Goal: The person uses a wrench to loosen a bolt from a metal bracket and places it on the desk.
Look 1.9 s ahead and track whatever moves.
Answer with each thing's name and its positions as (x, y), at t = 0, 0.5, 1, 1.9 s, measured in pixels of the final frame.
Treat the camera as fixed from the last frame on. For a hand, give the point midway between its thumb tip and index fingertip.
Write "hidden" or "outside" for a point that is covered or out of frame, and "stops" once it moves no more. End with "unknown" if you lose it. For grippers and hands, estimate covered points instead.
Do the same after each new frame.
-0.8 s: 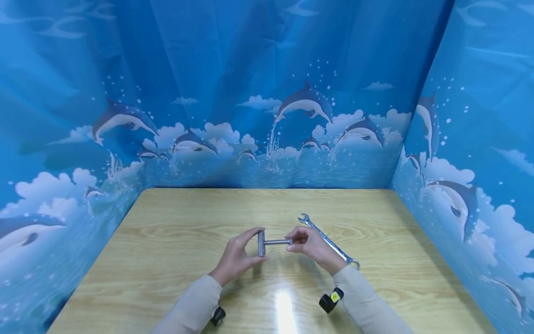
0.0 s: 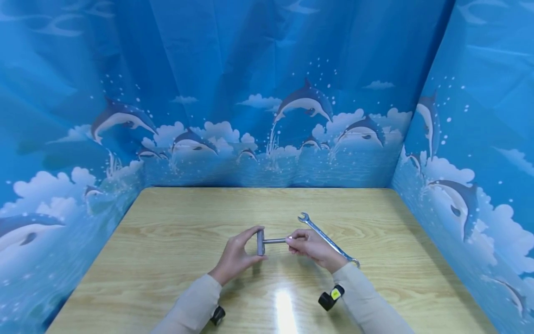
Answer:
square metal bracket with holes: (260, 242) (256, 242) (254, 238) (248, 233)
steel bolt: (278, 240) (285, 237) (289, 233) (281, 234)
left hand: (264, 243) (260, 242) (257, 238) (244, 232)

